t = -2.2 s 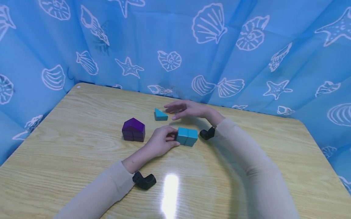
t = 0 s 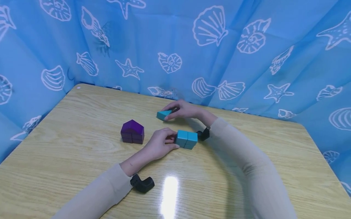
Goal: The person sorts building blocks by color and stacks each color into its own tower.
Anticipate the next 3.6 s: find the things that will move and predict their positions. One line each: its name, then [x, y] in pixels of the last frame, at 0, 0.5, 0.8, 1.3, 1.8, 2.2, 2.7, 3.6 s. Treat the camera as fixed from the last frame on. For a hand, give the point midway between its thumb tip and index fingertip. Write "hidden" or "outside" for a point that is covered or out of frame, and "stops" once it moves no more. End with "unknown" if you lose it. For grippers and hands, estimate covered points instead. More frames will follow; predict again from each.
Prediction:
teal triangular block: [163, 115] [174, 114] [180, 115] [189, 115] [192, 118] [192, 123] [193, 126] [187, 133]
right hand: [166, 115] [177, 114] [184, 116] [192, 114] [195, 118] [196, 121] [195, 126] [189, 133]

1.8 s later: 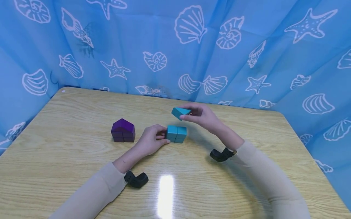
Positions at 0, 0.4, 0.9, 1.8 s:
teal triangular block: [180, 113] [180, 117] [181, 120] [177, 127]
right hand: [183, 112] [184, 115] [183, 120] [178, 127]

